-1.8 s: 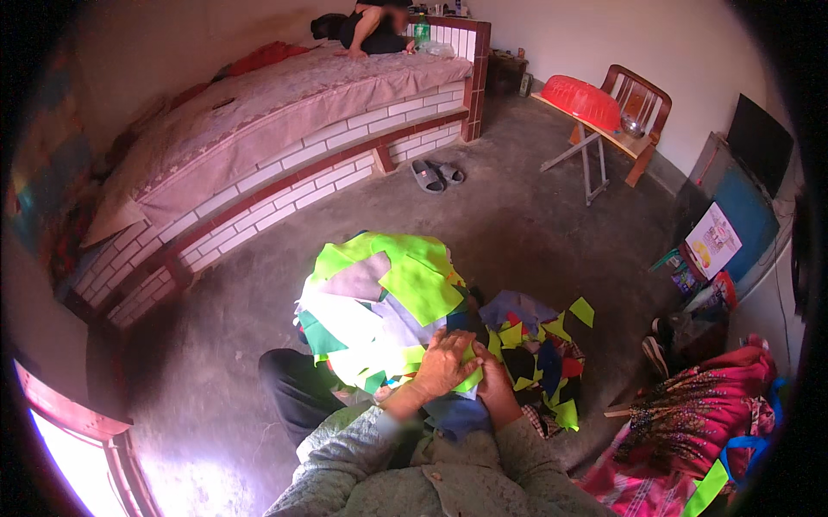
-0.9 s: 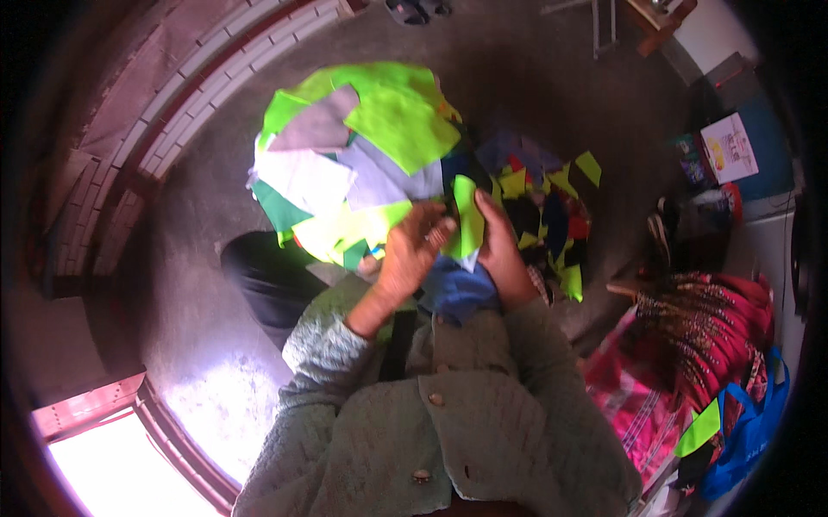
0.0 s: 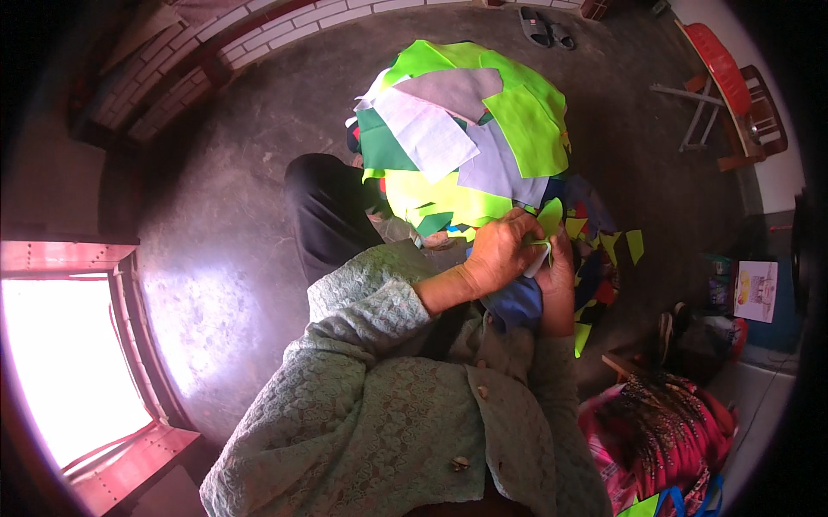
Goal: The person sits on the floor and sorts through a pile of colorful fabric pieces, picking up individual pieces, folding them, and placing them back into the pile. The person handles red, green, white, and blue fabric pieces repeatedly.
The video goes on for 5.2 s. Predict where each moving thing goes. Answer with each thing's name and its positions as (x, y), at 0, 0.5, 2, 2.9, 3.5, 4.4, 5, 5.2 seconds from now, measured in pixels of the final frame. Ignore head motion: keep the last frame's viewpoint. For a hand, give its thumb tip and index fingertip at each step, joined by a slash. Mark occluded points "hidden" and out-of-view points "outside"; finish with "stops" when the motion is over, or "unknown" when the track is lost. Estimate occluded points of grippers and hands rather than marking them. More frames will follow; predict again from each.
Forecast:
neon green fabric piece: (550, 218) (559, 226) (425, 142) (424, 140) (413, 140) stops
white rectangular fabric piece: (536, 262) (531, 268) (533, 248) (528, 239) (529, 232) (491, 171) (484, 160) (488, 153)
left hand: (536, 250)/(533, 237) (539, 247)/(529, 241) (389, 136)/(379, 117) (401, 139)/(390, 122) (529, 250)/(538, 208) (481, 179)/(469, 154) (478, 171)/(450, 132) (475, 173)/(450, 130)
right hand: (554, 237)/(548, 213) (550, 253)/(545, 223) (551, 241)/(550, 223) (554, 234)/(548, 223) (556, 225)/(545, 215) stops

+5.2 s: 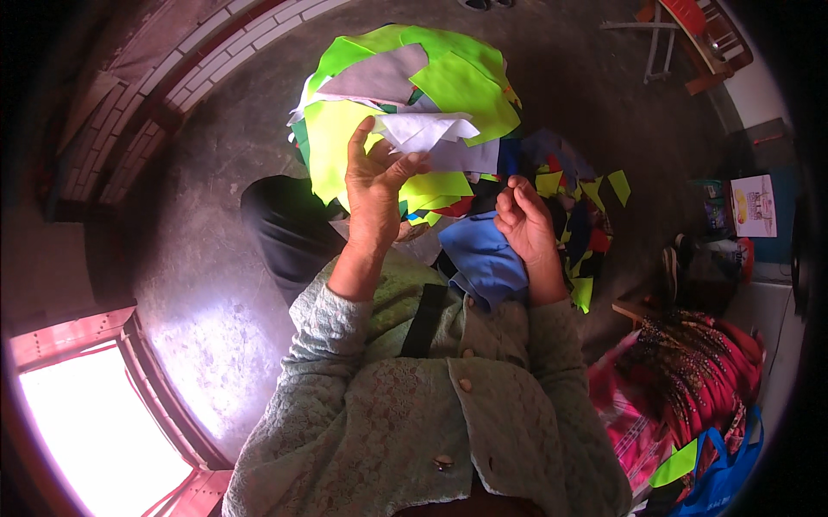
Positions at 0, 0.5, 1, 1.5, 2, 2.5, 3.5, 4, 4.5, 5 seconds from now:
white rectangular fabric piece: (424, 132) (424, 132) (456, 82) (426, 109) (419, 143) (416, 147) (415, 149) (431, 157) (444, 142) (444, 142)
left hand: (414, 156)/(381, 120) (410, 155)/(383, 119) (401, 71)/(386, 49) (397, 134)/(388, 92) (386, 189)/(391, 166) (378, 195)/(387, 173) (375, 185)/(370, 175) (469, 140)/(441, 88) (471, 143)/(442, 93) (470, 146)/(442, 95)

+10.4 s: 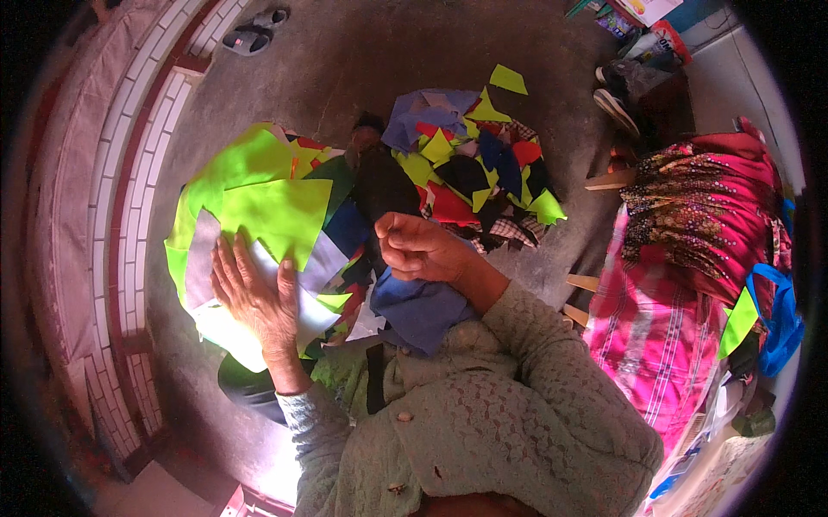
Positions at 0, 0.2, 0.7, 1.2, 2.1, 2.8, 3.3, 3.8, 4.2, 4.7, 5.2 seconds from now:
long red fabric strip: hidden hidden hidden hidden hidden hidden (447, 178) (481, 162) (510, 137) (540, 139) (612, 116)
wide red fabric piece: hidden hidden hidden hidden hidden hidden hidden (505, 167) (541, 136) (591, 122) (710, 101)
curved neon green fabric scrap: hidden hidden hidden hidden hidden hidden (461, 159) (507, 138) (557, 101) (613, 64) hidden
left hand: (292, 258)/(237, 234) (292, 258)/(237, 236) (296, 256)/(241, 231) (294, 260)/(238, 238) (290, 274)/(235, 250) (287, 277)/(233, 254) (287, 269)/(235, 249) (287, 262)/(237, 240) (289, 257)/(238, 234) unknown
right hand: (394, 235)/(381, 234) (418, 212)/(406, 208) (443, 202)/(439, 196) (461, 197)/(459, 195) (443, 171)/(433, 151) (412, 198)/(425, 171) (468, 174)/(470, 167) (518, 150)/(518, 142) (556, 123)/(560, 106) (625, 102)/(610, 85) unknown

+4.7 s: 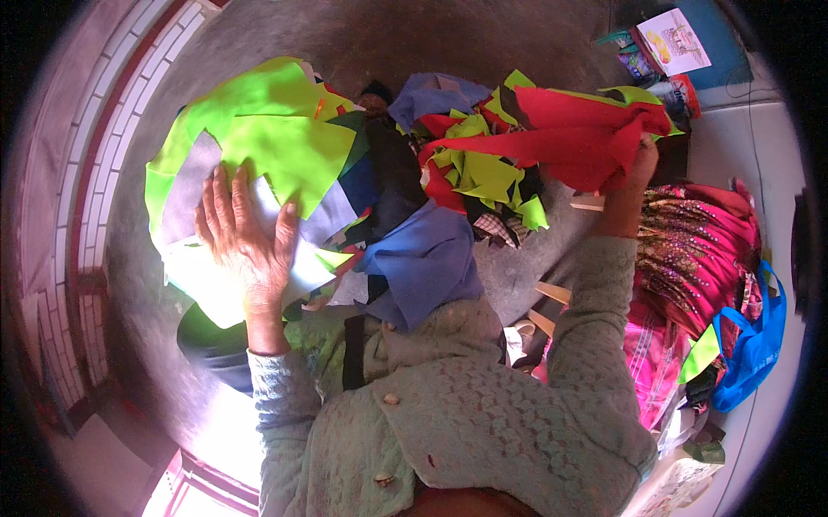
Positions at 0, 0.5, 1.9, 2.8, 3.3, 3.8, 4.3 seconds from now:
long red fabric strip: (550, 145) (631, 142) (408, 199) (421, 236) (356, 203) (237, 182) (189, 206)
wide red fabric piece: (602, 142) (720, 156) (469, 221) (482, 197) (483, 206) (494, 194) (487, 200)
curved neon green fabric scrap: (637, 98) hidden (481, 143) (501, 152) (518, 149) (557, 154) (517, 154)
right hand: (637, 134)/(628, 115) (775, 141)/(762, 98) (473, 176)/(450, 166) (486, 185)/(461, 172) (517, 181)/(487, 162) (547, 179)/(525, 157) (516, 183)/(494, 166)

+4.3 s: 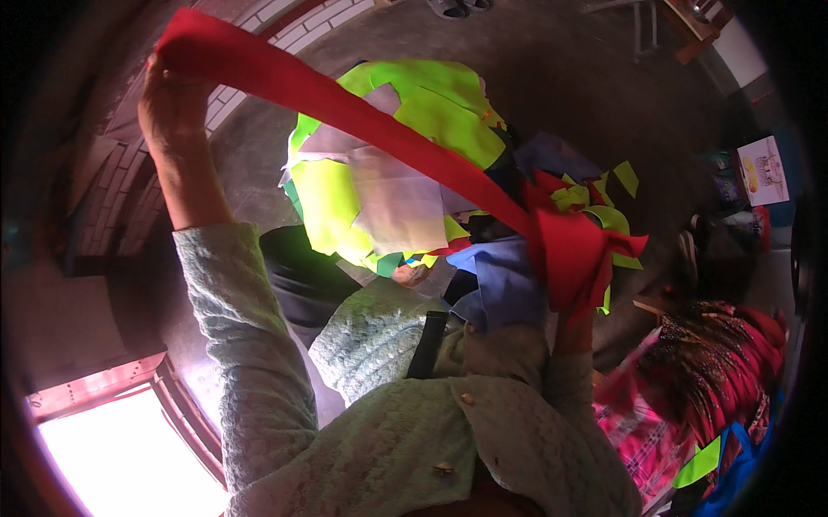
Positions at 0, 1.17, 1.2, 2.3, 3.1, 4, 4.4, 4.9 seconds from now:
long red fabric strip: (369, 123) (398, 164) (400, 163) (383, 154) (380, 145) (400, 154) stops
wide red fabric piece: (576, 256) (569, 255) (568, 256) (562, 255) (561, 262) (531, 266) (535, 267) (530, 258)
curved neon green fabric scrap: (613, 225) (599, 218) (598, 220) (583, 210) (581, 215) (577, 232) (578, 229) (569, 226)
left hand: (154, 62)/(164, 47) (364, 184)/(377, 168) (350, 174)/(357, 158) (268, 109)/(262, 109) (462, 174)/(452, 124) (541, 235)/(558, 189) (538, 238)/(542, 223) (505, 220)/(511, 203)
right hand: (604, 249)/(591, 229) (590, 245)/(574, 228) (589, 248)/(575, 231) (582, 247)/(570, 233) (582, 250)/(566, 232) (550, 243)/(540, 235) (558, 242)/(545, 227) (550, 245)/(533, 235)

